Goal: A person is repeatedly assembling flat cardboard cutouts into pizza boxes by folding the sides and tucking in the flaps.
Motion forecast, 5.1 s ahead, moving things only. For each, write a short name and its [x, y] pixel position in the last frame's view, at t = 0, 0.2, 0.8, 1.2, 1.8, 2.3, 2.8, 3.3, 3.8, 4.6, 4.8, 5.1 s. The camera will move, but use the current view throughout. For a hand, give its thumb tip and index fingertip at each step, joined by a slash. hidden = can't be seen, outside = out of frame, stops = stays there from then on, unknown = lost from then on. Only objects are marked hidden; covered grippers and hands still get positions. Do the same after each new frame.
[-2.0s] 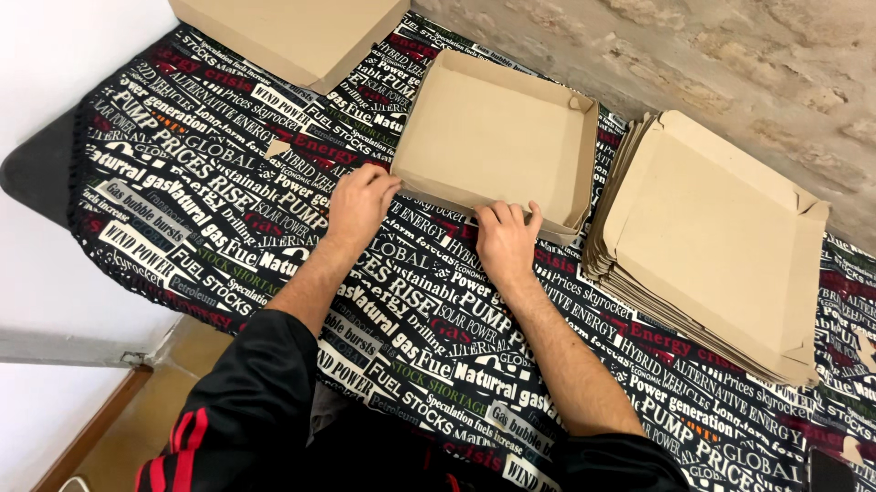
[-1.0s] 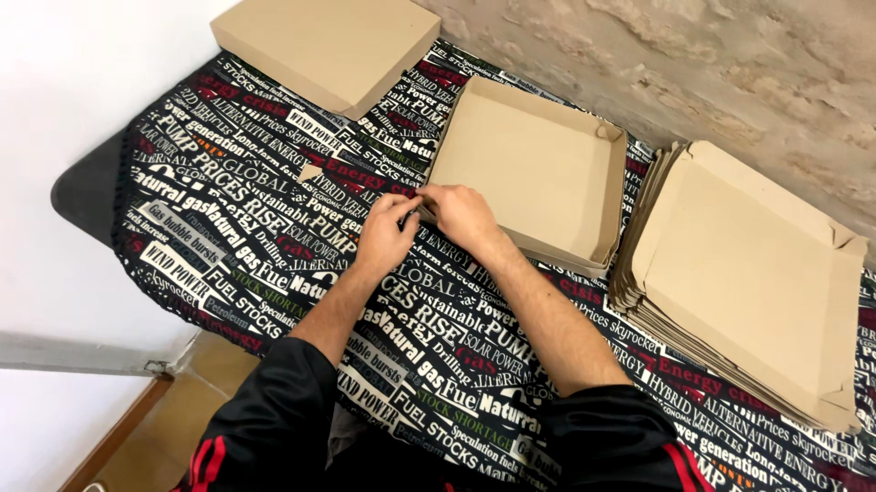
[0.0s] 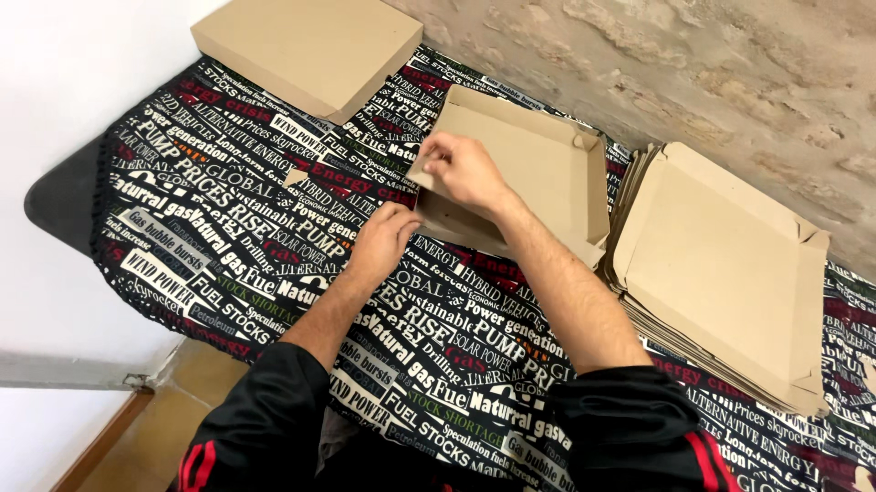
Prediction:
cardboard pizza box half (inner): [517, 167] [525, 123] [524, 166] [520, 172] [506, 163] [511, 161] [506, 163] [509, 170] hidden hidden hidden hidden
cardboard pizza box half (outer): [479, 219] [484, 200] [508, 229] [508, 229] [497, 225] [506, 187] [506, 177] [511, 187] [326, 105] [246, 184] [225, 165] [204, 145]
left hand: [417, 222]/[420, 219] [416, 222]/[418, 217] [421, 218]/[401, 202] [421, 197]/[411, 174] [411, 188]/[401, 181] [421, 203]/[412, 180] [432, 216]/[417, 184] [420, 223]/[420, 189] [138, 65]/[143, 76] [318, 269]/[303, 232] [300, 240]/[281, 210] [280, 211]/[265, 180]
right hand: [425, 169]/[419, 155] [458, 107]/[453, 90] [668, 191]/[683, 197] [635, 252]/[635, 247] [588, 252]/[596, 245] [595, 250]/[601, 228] [566, 255]/[581, 237] [587, 252]/[610, 218] [595, 249]/[638, 219] [617, 287]/[627, 271] [642, 310]/[669, 289] [647, 329]/[680, 307]

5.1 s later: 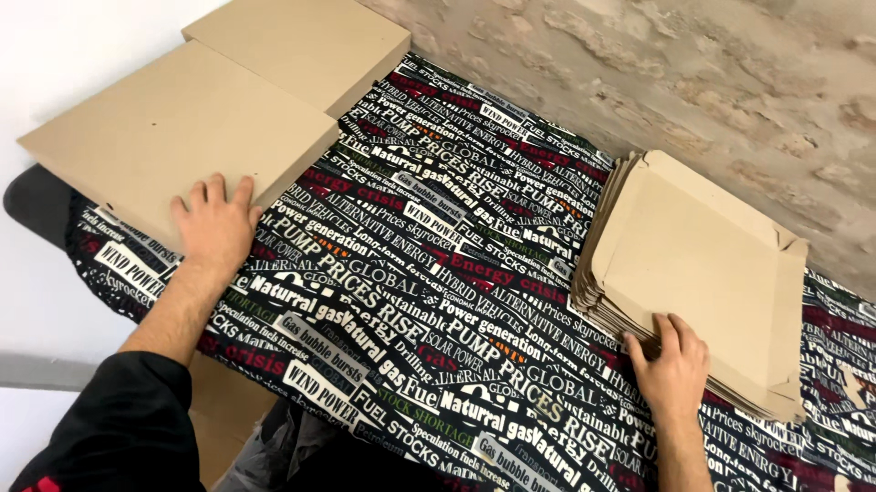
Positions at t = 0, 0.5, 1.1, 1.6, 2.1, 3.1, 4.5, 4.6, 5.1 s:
cardboard pizza box half (outer): [181, 141] [179, 129] [315, 157] stops
cardboard pizza box half (inner): [699, 276] [699, 276] [699, 276] [714, 268] [715, 265] [713, 253] [691, 256] stops
cardboard pizza box half (outer): hidden hidden hidden hidden hidden [704, 265] [683, 265] stops
left hand: [262, 210]/[247, 179] [248, 200]/[226, 172] [527, 279]/[536, 261] [592, 274]/[604, 263] [598, 275]/[606, 271] [610, 246]/[614, 244] [552, 264]/[554, 263] stops
right hand: [625, 335]/[658, 314] [628, 333]/[654, 313] [662, 329]/[663, 317] [674, 328]/[672, 323] [680, 326]/[678, 323] [683, 310]/[680, 312] [630, 318]/[640, 319] [625, 317]/[635, 319] [617, 317]/[628, 308]

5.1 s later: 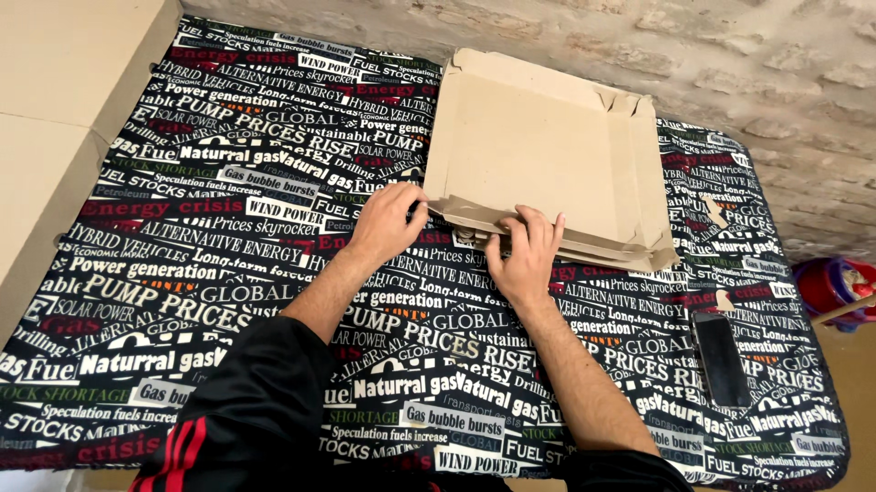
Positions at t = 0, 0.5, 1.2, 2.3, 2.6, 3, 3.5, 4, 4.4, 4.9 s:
cardboard pizza box half (inner): [541, 153] [554, 152] [506, 148] [531, 140] [530, 143] [532, 141] [536, 141] stops
cardboard pizza box half (outer): [538, 163] [551, 162] [506, 156] [528, 147] [526, 149] [528, 148] [532, 148] stops
left hand: [424, 205]/[424, 202] [448, 205]/[454, 199] [416, 190]/[424, 181] [429, 207]/[432, 198] [428, 205]/[427, 201] [446, 213]/[442, 187] [447, 195]/[450, 190] [443, 204]/[452, 186] [433, 205]/[434, 203] [451, 193]/[443, 189]
right hand: [496, 235]/[502, 223] [506, 231]/[508, 220] [534, 233]/[520, 230] [560, 229]/[556, 216] [526, 233]/[523, 217] [518, 235]/[518, 224] [519, 235]/[518, 226] [524, 231]/[519, 226] [526, 218]/[526, 216] [526, 215]/[524, 214]

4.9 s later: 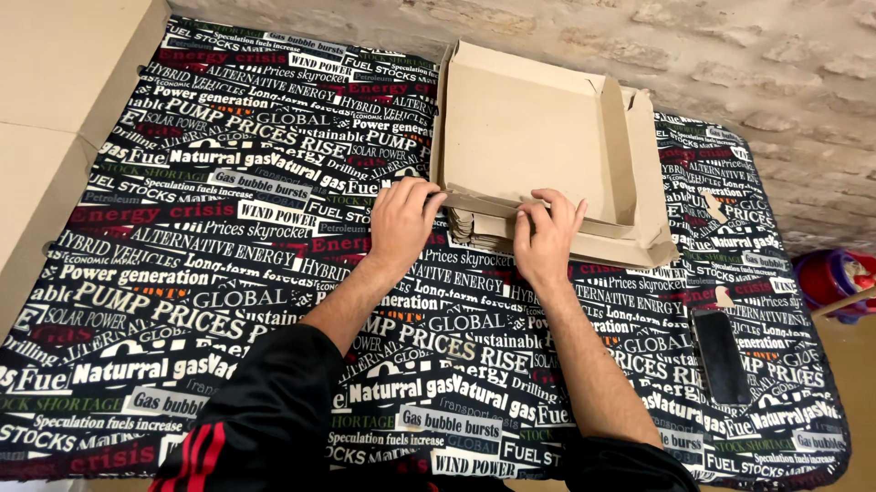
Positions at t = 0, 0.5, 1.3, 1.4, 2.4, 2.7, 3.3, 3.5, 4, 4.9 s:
cardboard pizza box half (inner): [534, 139] [531, 139] [504, 154] [524, 158] [554, 148] [554, 149] [556, 150] stops
cardboard pizza box half (outer): [530, 146] [529, 146] [502, 161] [523, 165] [552, 155] stops
left hand: [445, 194]/[436, 190] [447, 200]/[444, 196] [435, 197]/[442, 185] [472, 214]/[484, 206] [454, 218]/[456, 209] [454, 217]/[453, 210] [456, 223]/[458, 205] [456, 225]/[458, 206] [458, 225]/[463, 204] [491, 238]/[490, 207]
right hand: [521, 215]/[520, 214] [515, 217]/[514, 217] [572, 233]/[565, 227] [575, 230]/[575, 215] [552, 234]/[545, 221] [530, 239]/[534, 225] stops

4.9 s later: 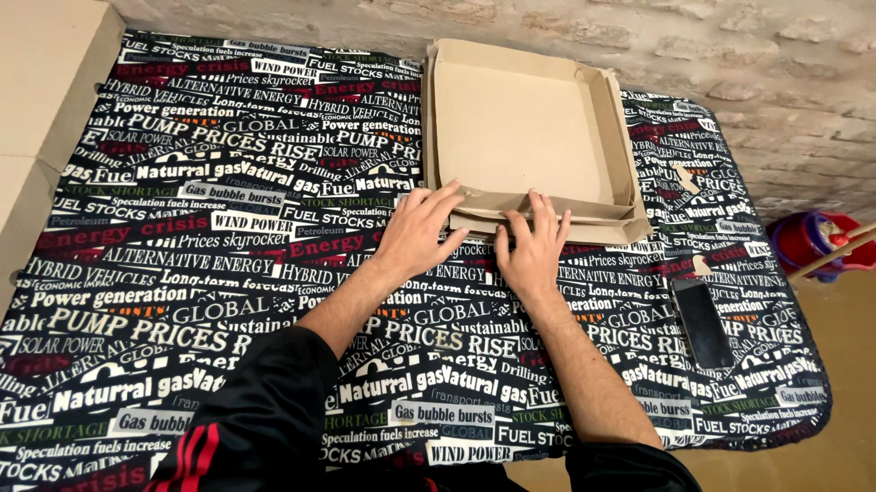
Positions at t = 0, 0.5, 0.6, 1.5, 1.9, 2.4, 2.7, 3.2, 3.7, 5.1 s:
cardboard pizza box half (inner): [527, 131] [532, 130] [530, 131] [534, 133] [477, 160] [486, 139] [487, 139] [508, 133] [509, 133] [515, 138]
cardboard pizza box half (outer): [524, 138] [529, 137] [528, 138] [531, 139] [475, 167] [485, 146] [486, 146] [507, 140] [508, 140] [514, 145]
left hand: [466, 228]/[462, 198] [442, 218]/[448, 201] [436, 214]/[443, 198] [448, 209]/[454, 205] [386, 181]/[396, 160] [474, 233]/[487, 222] [377, 169]/[388, 150] [403, 185]/[399, 157] [405, 186]/[401, 156] [420, 183]/[414, 176]
right hand: [502, 226]/[507, 215] [511, 219]/[509, 215] [511, 217]/[510, 214] [503, 215]/[505, 214] [495, 248]/[493, 252] [548, 224]/[548, 208] [526, 233]/[513, 217] [537, 225]/[529, 206] [523, 228]/[528, 202] [531, 218]/[533, 219]

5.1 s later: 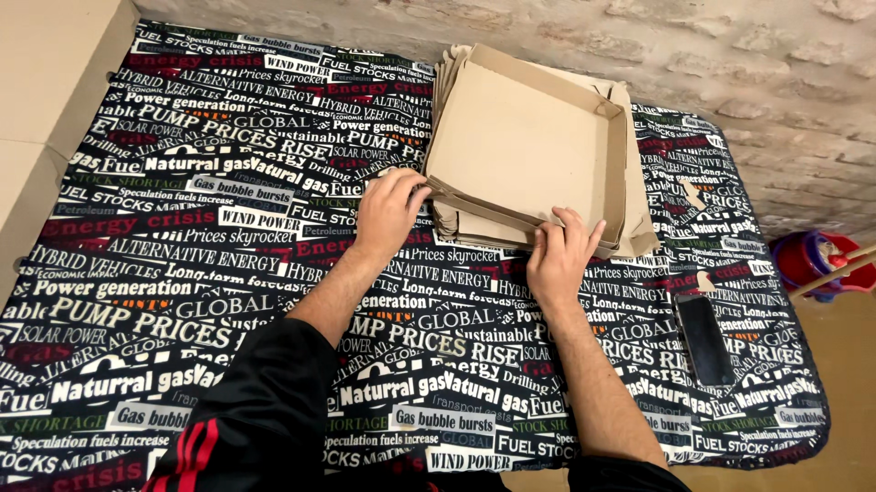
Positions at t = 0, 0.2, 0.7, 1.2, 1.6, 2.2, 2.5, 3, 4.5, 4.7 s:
cardboard pizza box half (inner): [527, 148] [528, 148] [531, 149] [528, 151] [538, 119] [591, 144] [569, 173] [547, 167] [450, 134] hidden
cardboard pizza box half (outer): [526, 154] [527, 155] [529, 156] [526, 158] [503, 169] [508, 166] [523, 182] [533, 174] [454, 161] [153, 47]
left hand: [429, 189]/[424, 182] [433, 192]/[428, 187] [436, 198]/[432, 173] [429, 204]/[428, 177] [438, 210]/[433, 187] [456, 211]/[450, 177] [459, 215]/[446, 185] [451, 177]/[435, 141] [314, 226]/[287, 181] [137, 195]/[103, 195]
right hand: [539, 228]/[541, 230] [537, 229]/[539, 231] [527, 219]/[532, 219] [455, 196]/[450, 189] [511, 111]/[512, 112] [702, 189]/[704, 178] [677, 235]/[672, 232] [631, 248]/[615, 261] [659, 258]/[660, 222] [546, 240]/[543, 220]

